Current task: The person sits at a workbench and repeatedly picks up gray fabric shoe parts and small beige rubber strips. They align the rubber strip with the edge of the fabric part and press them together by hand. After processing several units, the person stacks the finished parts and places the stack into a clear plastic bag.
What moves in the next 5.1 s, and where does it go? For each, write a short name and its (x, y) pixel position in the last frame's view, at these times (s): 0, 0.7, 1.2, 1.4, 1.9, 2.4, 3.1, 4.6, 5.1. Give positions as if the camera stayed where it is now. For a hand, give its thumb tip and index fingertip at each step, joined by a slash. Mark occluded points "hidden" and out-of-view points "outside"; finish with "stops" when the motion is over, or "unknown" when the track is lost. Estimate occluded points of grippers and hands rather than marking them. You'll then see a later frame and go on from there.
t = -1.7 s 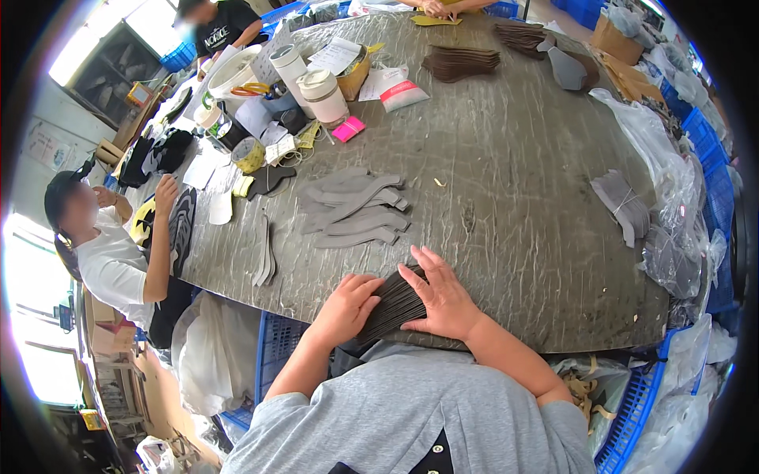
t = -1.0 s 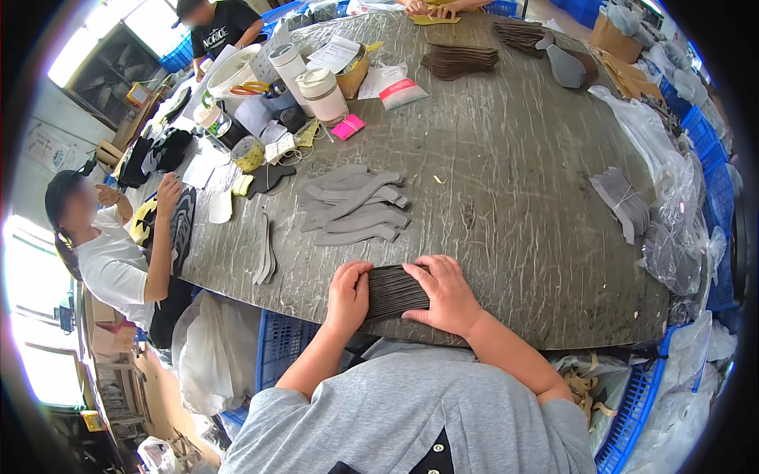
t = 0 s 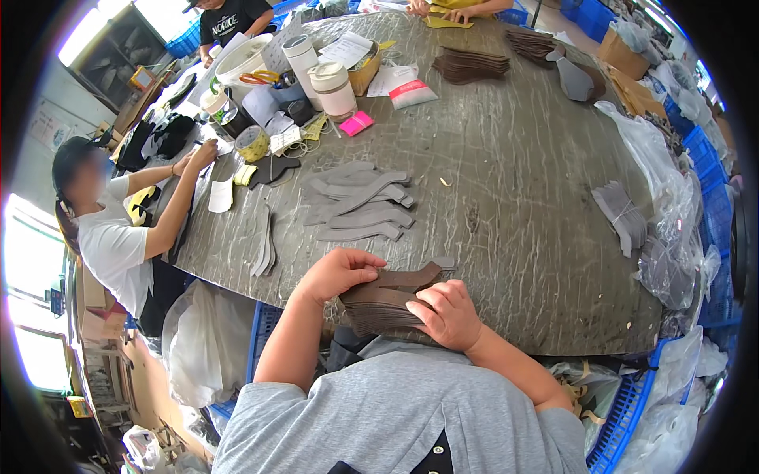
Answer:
stack of gray fabric shoe parts: (389, 305) (398, 325) (402, 305) (392, 289) (393, 289) (397, 293) (393, 303) (388, 301) (382, 299)
bunch of loose gray fabric pieces: (369, 218) (369, 218) (369, 218) (369, 218) (374, 222) (418, 239) (394, 232) (390, 232) (387, 270)
left hand: (374, 273)/(383, 265) (404, 291)/(401, 275) (390, 272)/(392, 266) (362, 208)/(358, 192) (359, 225)/(351, 198) (394, 267)/(383, 245) (381, 251)/(378, 245) (362, 252)/(359, 238) (371, 277)/(377, 265)
right hand: (417, 316)/(410, 303) (419, 342)/(420, 306) (417, 320)/(424, 277) (408, 311)/(412, 263) (409, 312)/(418, 263) (409, 312)/(416, 269) (411, 320)/(413, 278) (407, 321)/(404, 267) (404, 318)/(404, 248)

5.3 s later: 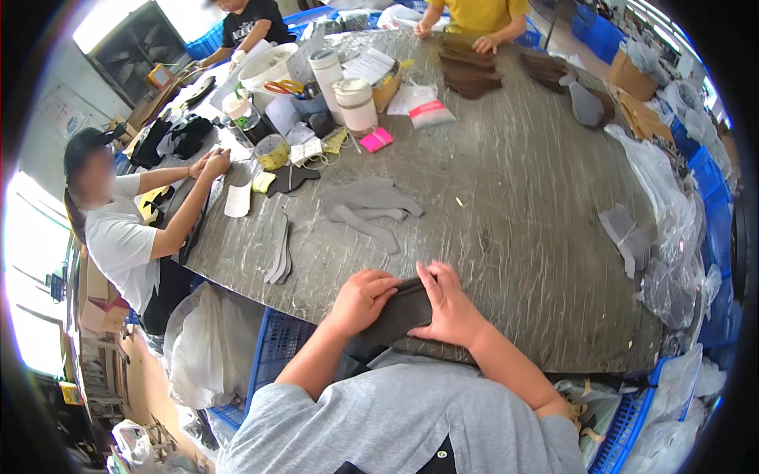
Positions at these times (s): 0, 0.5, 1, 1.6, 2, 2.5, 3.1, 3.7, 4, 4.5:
stack of gray fabric shoe parts: (398, 313) (399, 311) (399, 308) (404, 297) (403, 295) (403, 295) (401, 297) (404, 290) (400, 288) (397, 300)
bunch of loose gray fabric pieces: (370, 204) (370, 204) (370, 204) (370, 204) (370, 204) (381, 201) (425, 251) (422, 252) hidden hidden
left hand: (391, 290)/(397, 281) (392, 272)/(389, 268) (390, 280)/(391, 272) (391, 305)/(386, 264) (389, 286)/(391, 248) (368, 218)/(368, 185) (393, 263)/(394, 240) (393, 253)/(398, 242) (383, 244)/(386, 241) (384, 254)/(390, 237)

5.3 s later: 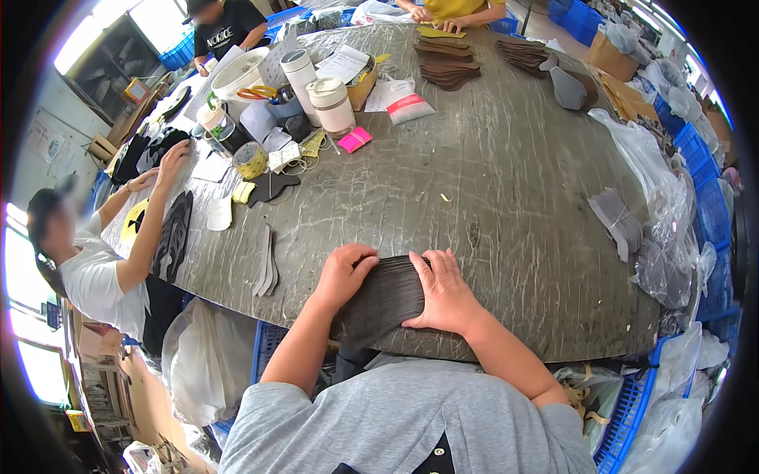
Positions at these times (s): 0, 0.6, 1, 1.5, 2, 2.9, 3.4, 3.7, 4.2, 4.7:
stack of gray fabric shoe parts: (385, 296) (398, 279) (406, 303) (400, 299) (399, 301) (436, 245) (482, 249) (481, 251) (488, 280) (467, 295)
beige rubber band: hidden hidden hidden hidden hidden (299, 166) (274, 187) (422, 272) (382, 218) hidden
left hand: (378, 269)/(371, 252) (385, 313)/(388, 249) (406, 279)/(403, 254) (384, 238)/(390, 233) (409, 273)/(413, 250) (304, 176)/(304, 175) (310, 167)/(309, 169) (428, 244)/(430, 244) (410, 200)/(417, 177) (461, 222)/(465, 221)
right hand: (408, 322)/(413, 251) (410, 306)/(409, 246) (427, 328)/(424, 259) (424, 327)/(423, 263) (424, 321)/(425, 257) (441, 296)/(457, 230) (494, 285)/(455, 246) (498, 285)/(454, 245) (498, 323)/(493, 258) (494, 355)/(463, 279)

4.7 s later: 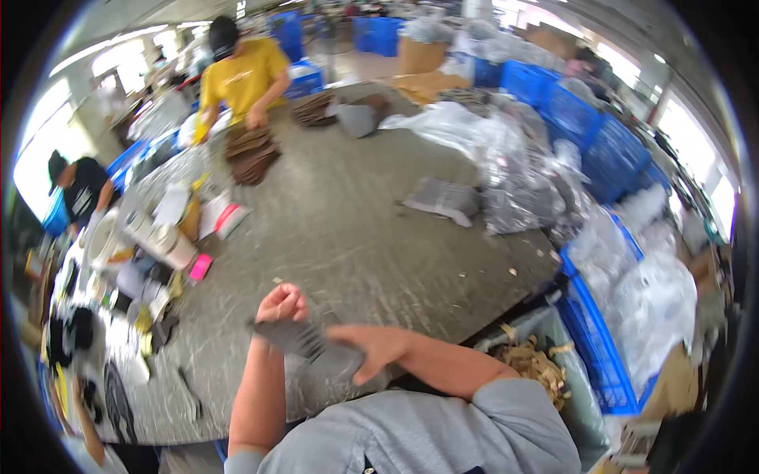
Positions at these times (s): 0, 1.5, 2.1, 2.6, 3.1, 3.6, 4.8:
stack of gray fabric shoe parts: (311, 347) (454, 283) (466, 264) (375, 293) (364, 293) (329, 251) hidden
banded bundle of gray fabric shoe parts: (442, 199) (442, 199) (442, 199) (442, 199) (442, 199) (442, 199) (505, 232)
beige rubber band: hidden (392, 287) (361, 302) (327, 318) (359, 291) hidden hidden
clear plastic bag: (599, 255) (599, 255) (619, 209) (402, 265) (384, 261) (321, 284) (400, 186)
left hand: (287, 294)/(290, 291) (391, 310)/(398, 261) (398, 303)/(397, 252) (296, 322)/(337, 282) (361, 311)/(373, 270) (344, 243)/(343, 229) (368, 217)/(361, 213)
right hand: (357, 380)/(309, 336) (400, 302)/(405, 258) (577, 243)/(577, 231) (429, 289)/(426, 269) (420, 253)/(412, 224) (363, 392)/(317, 381) (504, 237)/(490, 207)

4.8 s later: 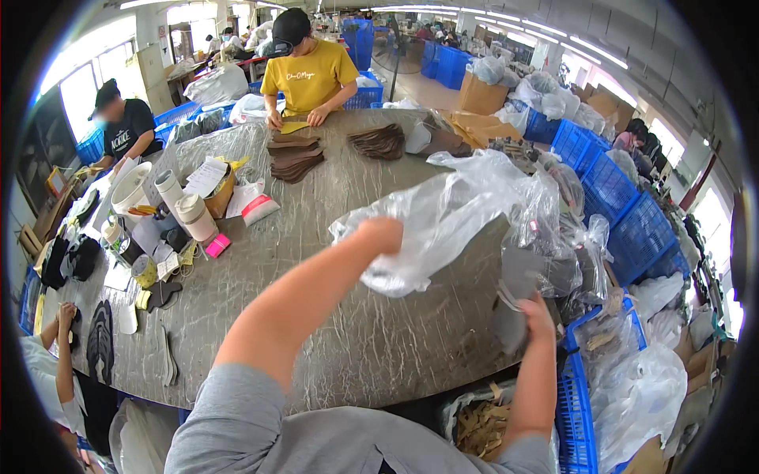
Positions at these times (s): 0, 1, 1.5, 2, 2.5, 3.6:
stack of gray fabric shoe parts: hidden (313, 309) (313, 309) (313, 309) (313, 309) (368, 335)
banded bundle of gray fabric shoe parts: (516, 296) (436, 337) (426, 294) (393, 285) (373, 311) (368, 327)
clear plastic bag: (427, 225) (413, 301) (419, 302) (386, 286) (382, 302) (389, 280)
left hand: (388, 248)/(384, 241) (379, 274)/(376, 275) (371, 336)/(374, 313) (387, 377)/(389, 375) (313, 315)/(303, 300) (377, 282)/(379, 227)
right hand: (513, 301)/(508, 267) (461, 327)/(422, 332) (441, 254)/(414, 275) (379, 249)/(380, 248) (435, 350)/(430, 317) (349, 269)/(360, 239)

